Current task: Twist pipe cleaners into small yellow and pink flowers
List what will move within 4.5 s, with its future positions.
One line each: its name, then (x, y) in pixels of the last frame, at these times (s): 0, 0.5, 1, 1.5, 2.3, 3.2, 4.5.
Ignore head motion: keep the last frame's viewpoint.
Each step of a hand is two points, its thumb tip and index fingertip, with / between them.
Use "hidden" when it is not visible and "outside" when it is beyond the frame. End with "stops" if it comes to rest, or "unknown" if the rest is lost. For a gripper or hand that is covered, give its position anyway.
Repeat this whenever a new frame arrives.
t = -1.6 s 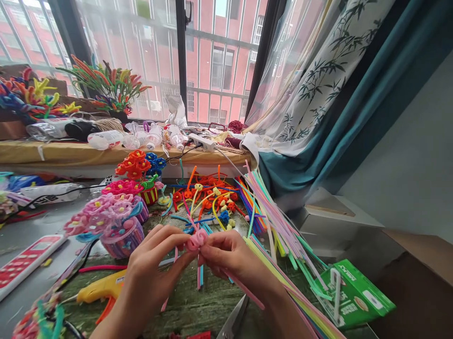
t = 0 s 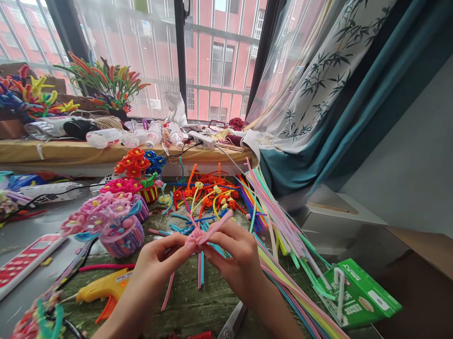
pink pipe cleaner flower: (197, 238) (196, 234) (193, 235) (194, 237) (194, 236) (195, 235) (195, 229)
left hand: (199, 245)/(200, 250) (198, 243)/(195, 241) (194, 242)/(193, 244) (195, 241)/(193, 246) (195, 241)/(195, 243) (195, 241)/(195, 245) (187, 242)/(192, 235)
right hand: (201, 245)/(194, 243) (201, 241)/(196, 239) (198, 244)/(193, 241) (203, 244)/(194, 244) (205, 250)/(197, 245) (205, 249)/(198, 244) (203, 234)/(201, 247)

